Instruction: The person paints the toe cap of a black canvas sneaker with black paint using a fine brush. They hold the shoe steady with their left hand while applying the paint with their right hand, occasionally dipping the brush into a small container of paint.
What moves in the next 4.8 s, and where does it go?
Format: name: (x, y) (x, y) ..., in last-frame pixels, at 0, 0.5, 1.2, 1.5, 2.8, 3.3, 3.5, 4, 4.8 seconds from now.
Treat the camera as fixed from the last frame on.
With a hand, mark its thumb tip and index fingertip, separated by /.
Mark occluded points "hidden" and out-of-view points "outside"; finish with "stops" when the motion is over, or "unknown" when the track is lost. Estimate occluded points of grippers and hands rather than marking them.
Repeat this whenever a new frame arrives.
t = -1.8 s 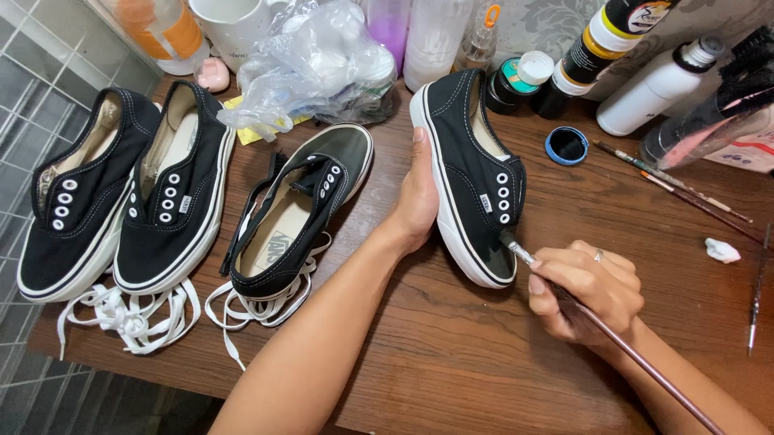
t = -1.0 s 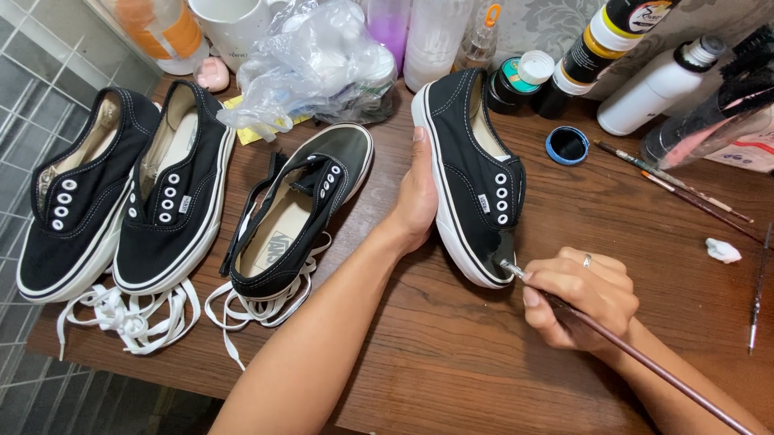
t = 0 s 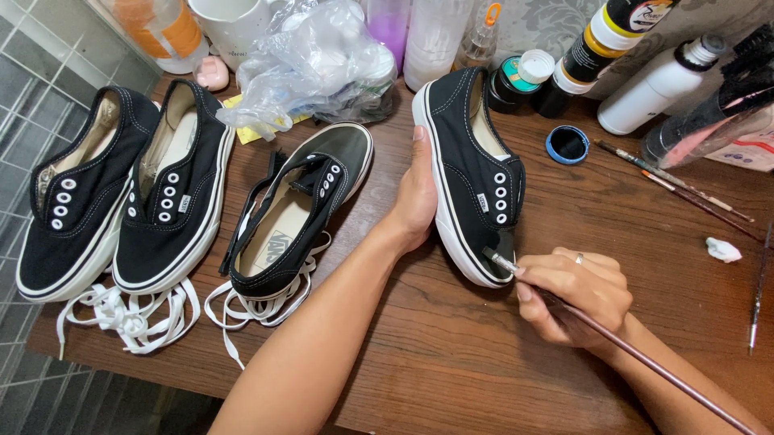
long maroon-handled paintbrush: (612, 337) (614, 335) (616, 335) (618, 337) (592, 338) (619, 350) (610, 339) (692, 315) (687, 145)
left hand: (421, 120)/(461, 151) (420, 121)/(461, 152) (426, 121)/(472, 149) (420, 131)/(467, 132) (423, 130)/(472, 127) (423, 129)/(470, 126) (423, 128)/(470, 128) (420, 129)/(460, 128) (424, 123)/(470, 142)
right hand: (515, 289)/(517, 283) (527, 284)/(528, 277) (519, 285)/(520, 278) (527, 283)/(523, 279) (509, 287)/(499, 276) (521, 300)/(516, 293) (516, 287)/(511, 285) (612, 285)/(607, 272) (605, 130)/(600, 127)

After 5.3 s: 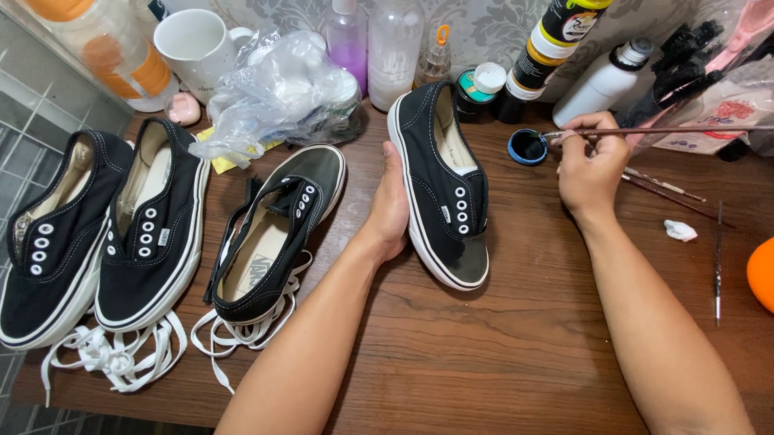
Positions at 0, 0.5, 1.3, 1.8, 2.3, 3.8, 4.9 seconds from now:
right hand: (569, 133)/(564, 129) (579, 132)/(572, 131) (578, 131)/(571, 131) (579, 132)/(572, 131) (584, 130)/(579, 128) (586, 130)/(582, 129) (593, 133)/(587, 132)

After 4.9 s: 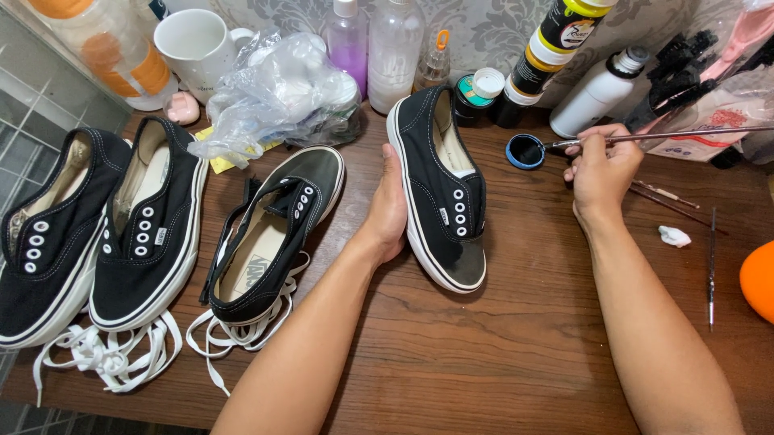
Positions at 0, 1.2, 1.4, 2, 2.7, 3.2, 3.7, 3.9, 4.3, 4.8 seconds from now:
long maroon-handled paintbrush: (653, 135) (653, 137) (656, 139) (654, 140) (648, 141) (646, 140) (650, 140) (655, 142) (685, 175) (592, 337)
left hand: (386, 148)/(431, 147) (385, 146)/(429, 147) (386, 147)/(429, 147) (385, 146)/(428, 146) (387, 147)/(432, 148) (386, 147)/(429, 149) (386, 147)/(429, 146) (385, 147)/(429, 148) (386, 143)/(433, 146) (409, 157)/(435, 173)
right hand: (590, 138)/(583, 137) (590, 141)/(582, 138) (593, 141)/(587, 138) (589, 141)/(582, 138) (582, 137)/(574, 137) (577, 137)/(570, 135) (582, 140)/(574, 137) (591, 138)/(584, 136) (641, 156)/(646, 149) (520, 303)/(528, 291)

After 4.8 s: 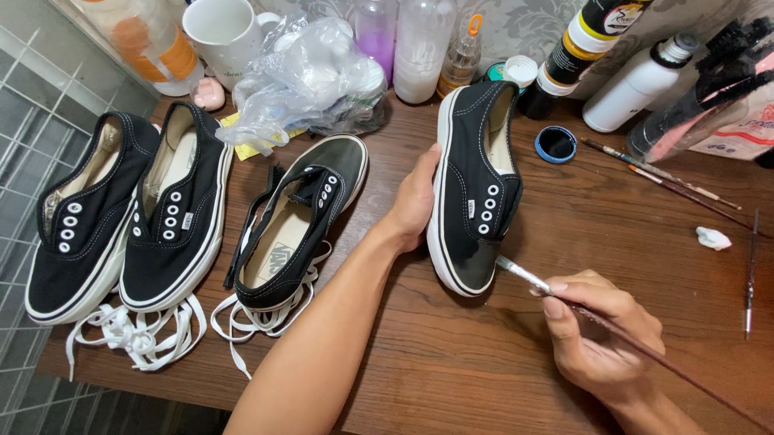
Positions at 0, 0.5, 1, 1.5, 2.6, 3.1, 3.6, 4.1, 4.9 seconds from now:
black canvas sneaker with white sole: (475, 190) (476, 185) (481, 191) (485, 192) (486, 192) (490, 195) (489, 195) (485, 199) (482, 197)
long maroon-handled paintbrush: (629, 340) (613, 347) (591, 358) (580, 357) (578, 362) (562, 366) (563, 362) (587, 342) (582, 301)
left hand: (436, 146)/(461, 164) (431, 156)/(453, 142) (452, 148)/(479, 149) (451, 151)/(476, 149) (456, 152)/(484, 155) (459, 153)/(488, 161) (458, 152)/(487, 157) (460, 153)/(488, 168) (454, 153)/(481, 169)
right hand: (551, 301)/(559, 289) (549, 299)/(543, 276) (530, 315)/(527, 296) (522, 304)/(517, 293) (515, 314)/(507, 302) (500, 325)/(491, 313) (505, 325)/(494, 312) (530, 321)/(521, 298) (505, 286)/(503, 273)

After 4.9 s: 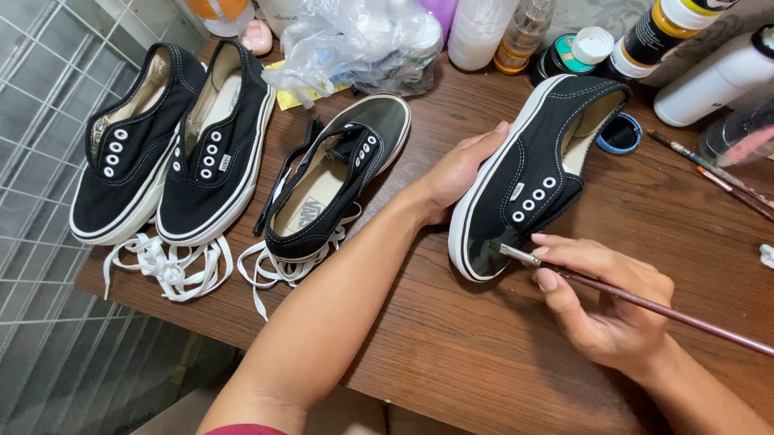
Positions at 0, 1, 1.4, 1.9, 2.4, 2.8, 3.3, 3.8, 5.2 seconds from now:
long maroon-handled paintbrush: (631, 298) (618, 303) (622, 300) (616, 300) (619, 298) (619, 297) (617, 305) (626, 311) (626, 269)
right hand: (545, 271)/(545, 257) (522, 276)/(515, 265) (527, 274)/(520, 267) (522, 268)/(516, 256) (524, 274)/(517, 264) (525, 276)/(516, 268) (522, 273)/(514, 265) (528, 281)/(522, 277) (528, 265)/(523, 253)

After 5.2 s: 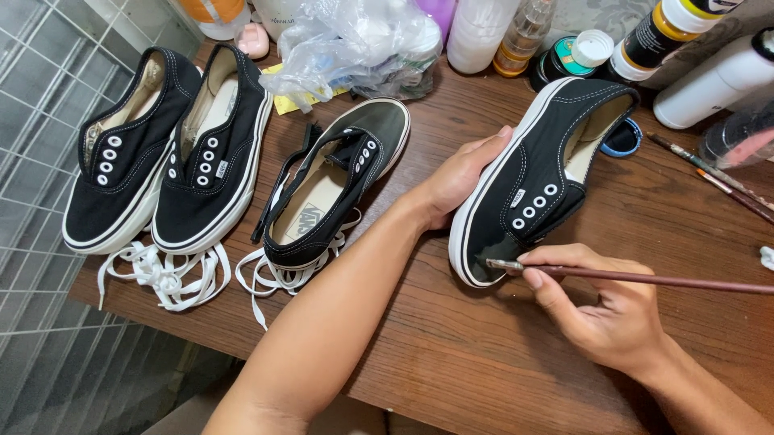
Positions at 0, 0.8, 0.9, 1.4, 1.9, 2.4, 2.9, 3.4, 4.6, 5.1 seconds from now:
long maroon-handled paintbrush: (631, 277) (625, 282) (630, 275) (629, 290) (633, 315) (638, 297) (633, 296) (635, 278) (634, 281) (639, 299)
right hand: (531, 272)/(527, 260) (527, 277)/(520, 265) (529, 280)/(521, 273) (524, 284)/(520, 274) (527, 283)/(521, 269) (540, 267)/(539, 256) (536, 265)/(534, 246) (538, 263)/(536, 249) (532, 275)/(522, 272) (536, 273)/(530, 265)

